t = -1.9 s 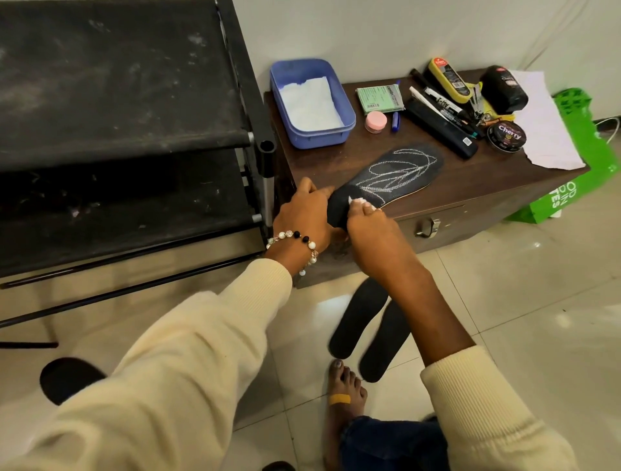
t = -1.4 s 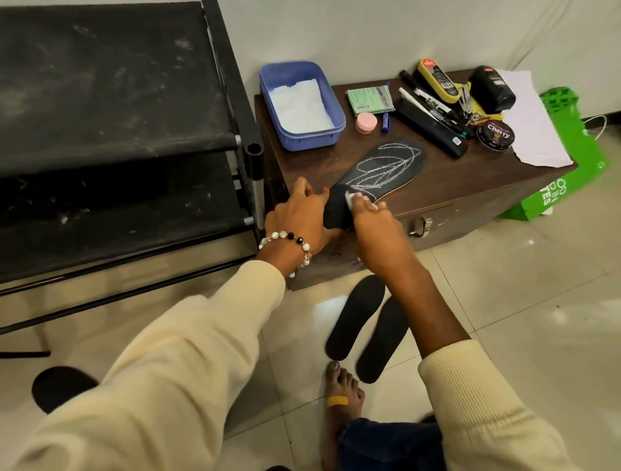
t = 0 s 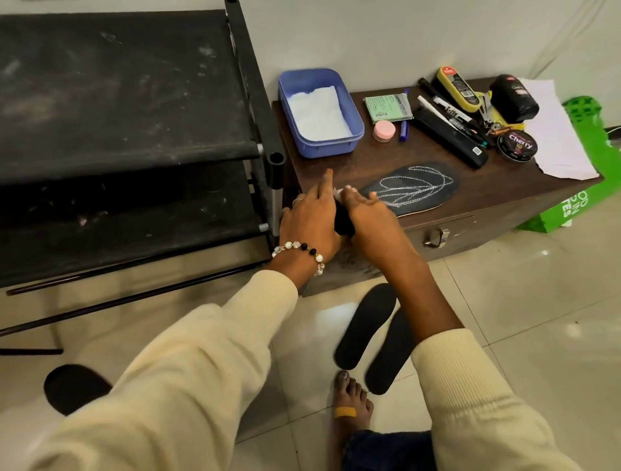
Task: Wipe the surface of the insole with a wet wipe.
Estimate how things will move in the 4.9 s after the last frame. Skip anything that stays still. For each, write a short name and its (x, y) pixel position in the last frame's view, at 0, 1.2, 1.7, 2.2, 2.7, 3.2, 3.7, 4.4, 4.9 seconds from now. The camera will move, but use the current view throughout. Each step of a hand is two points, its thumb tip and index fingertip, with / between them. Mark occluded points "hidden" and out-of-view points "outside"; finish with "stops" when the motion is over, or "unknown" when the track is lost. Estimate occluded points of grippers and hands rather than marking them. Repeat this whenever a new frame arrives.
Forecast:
white wet wipe: (339, 195) (368, 204) (372, 203) (370, 205) (373, 211) (371, 203) (373, 189) (425, 209) (403, 199)
left hand: (342, 233)/(326, 168) (352, 241)/(339, 202) (353, 240)/(338, 210) (355, 232)/(337, 205) (358, 232)/(338, 207) (358, 236)/(338, 206) (359, 236)/(341, 207) (357, 235)/(335, 205) (365, 230)/(346, 190)
right hand: (356, 222)/(347, 180) (392, 236)/(372, 193) (384, 237)/(376, 191) (384, 236)/(376, 193) (387, 238)/(384, 197) (380, 232)/(381, 194) (374, 224)/(382, 180) (448, 195)/(434, 180) (412, 199)/(407, 195)

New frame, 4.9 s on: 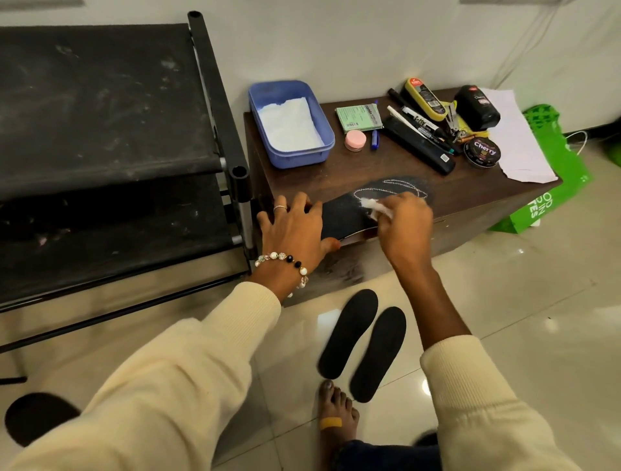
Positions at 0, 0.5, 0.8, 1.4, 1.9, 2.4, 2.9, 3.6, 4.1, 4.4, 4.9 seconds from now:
black insole with chalk marks: (344, 213) (345, 211) (344, 211) (344, 212) (331, 215) (336, 214) (339, 214) (329, 218) (341, 214) stops
white wet wipe: (376, 207) (351, 218) (359, 219) (365, 204) (336, 202) (350, 193) (364, 188) (327, 205) (367, 242) (407, 216) (364, 211)
left hand: (339, 239)/(319, 200) (335, 238)/(318, 203) (335, 238)/(317, 203) (335, 239)/(317, 205) (333, 237)/(318, 207) (335, 241)/(320, 207) (334, 240)/(318, 206) (333, 238)/(320, 208) (335, 239)/(318, 212) (333, 243)/(311, 222) (340, 233)/(330, 198)
right hand: (383, 207)/(379, 202) (359, 230)/(355, 223) (374, 254)/(374, 231) (375, 233)/(378, 200) (343, 223)/(346, 204) (356, 219)/(358, 190) (368, 216)/(369, 184) (339, 228)/(331, 196) (379, 229)/(356, 214) (409, 208)/(404, 209) (370, 227)/(364, 210)

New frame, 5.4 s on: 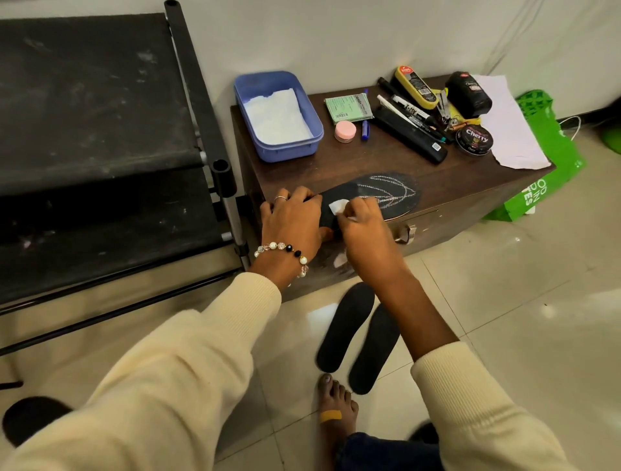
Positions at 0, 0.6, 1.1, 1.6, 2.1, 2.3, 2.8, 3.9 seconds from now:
white wet wipe: (339, 207) (369, 197) (341, 194) (358, 186) (367, 183) (342, 183) (357, 179) (395, 210)
right hand: (346, 217)/(345, 212) (378, 212)/(372, 210) (341, 207)/(341, 199) (365, 198)/(366, 180) (369, 193)/(372, 175) (351, 194)/(348, 175) (369, 196)/(361, 167) (381, 209)/(392, 197)

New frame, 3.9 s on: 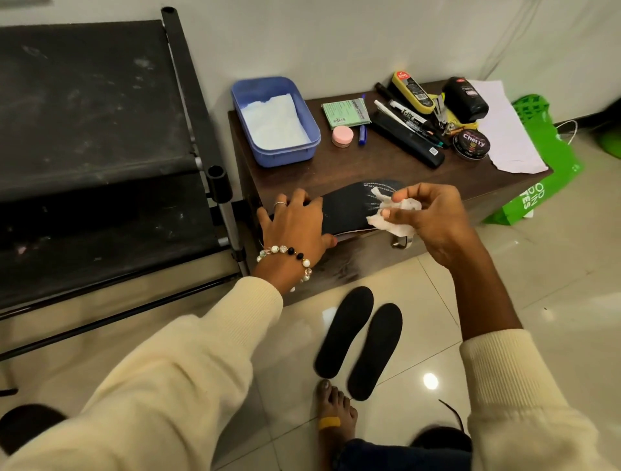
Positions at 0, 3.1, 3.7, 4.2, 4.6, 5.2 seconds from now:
white wet wipe: (393, 216) (339, 201) (366, 188) (351, 187) (366, 182) (381, 178)
left hand: (337, 235)/(320, 196) (336, 226)/(325, 181) (336, 228)/(323, 181) (335, 229)/(321, 180) stops
right hand: (378, 215)/(389, 202) (346, 218)/(341, 202) (378, 208)/(369, 199) (358, 203)/(354, 193) (374, 197)/(369, 181) (396, 194)/(386, 181)

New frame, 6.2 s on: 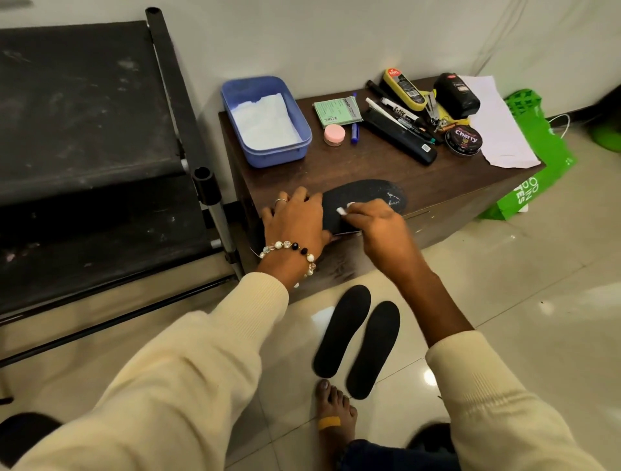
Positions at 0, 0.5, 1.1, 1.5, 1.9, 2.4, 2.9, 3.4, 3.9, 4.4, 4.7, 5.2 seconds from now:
black insole with chalk marks: (331, 211) (333, 211) (334, 210) (334, 210) (334, 210) (333, 211) (330, 211) (327, 212) (325, 217) (129, 254) outside outside
white wet wipe: (343, 211) (364, 208) (394, 195) (392, 190) (379, 185) (337, 190) (377, 187) (379, 190) (387, 246) (211, 362) outside outside
left hand: (329, 230)/(318, 190) (342, 226)/(322, 201) (342, 226)/(325, 205) (343, 226)/(323, 200) (342, 226)/(324, 199) (338, 228)/(324, 200) (330, 239)/(321, 198) (331, 241)/(305, 170) (337, 255)/(308, 192) (30, 357)/(17, 301) outside outside
right hand: (361, 217)/(349, 212) (383, 223)/(368, 210) (410, 212)/(401, 195) (400, 207)/(394, 186) (391, 201)/(382, 182) (349, 210)/(337, 182) (388, 202)/(382, 184) (394, 212)/(384, 181) (389, 232)/(379, 223) (162, 361)/(116, 375) outside outside

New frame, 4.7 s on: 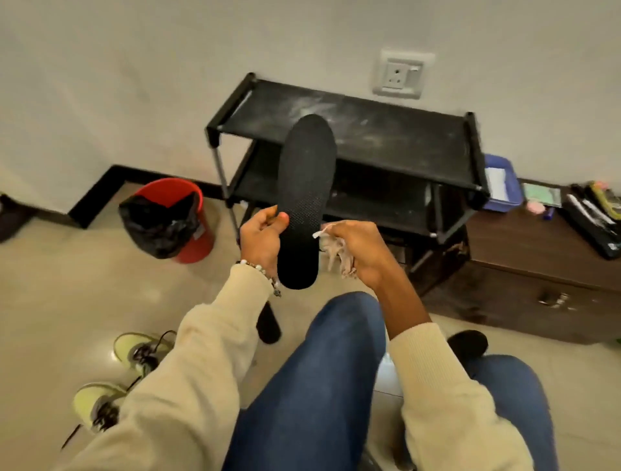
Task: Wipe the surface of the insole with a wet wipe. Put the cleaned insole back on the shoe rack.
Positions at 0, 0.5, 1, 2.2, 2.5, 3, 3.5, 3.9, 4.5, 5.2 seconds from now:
black insole with chalk marks: (305, 199) (210, 293) (222, 323) (214, 308) stops
white wet wipe: (335, 250) (245, 303) (250, 332) (393, 241) (502, 263) (498, 241) stops
plain black insole: (435, 359) (435, 359) (435, 359) (435, 359) (435, 359) (435, 359) (435, 359) (438, 355) (439, 356) (450, 299)
plain black insole: (468, 345) (468, 345) (468, 345) (468, 345) (468, 345) (468, 345) (468, 345) (477, 377) (485, 377) (530, 353)
left hand: (287, 219)/(285, 212) (200, 306)/(201, 296) (213, 337)/(212, 332) (380, 236)/(386, 228) (456, 259)/(459, 256) (457, 264)/(464, 264) (449, 336)/(455, 340) (436, 363)/(425, 351) (441, 358)/(435, 359) (445, 328)/(446, 325)
right hand: (328, 231)/(320, 234) (228, 297)/(235, 298) (247, 323)/(245, 324) (384, 248)/(385, 236) (499, 261)/(514, 261) (512, 260)/(506, 237) (509, 366)/(505, 375) (455, 382)/(460, 400) (466, 384)/(470, 397) (506, 368)/(504, 376)

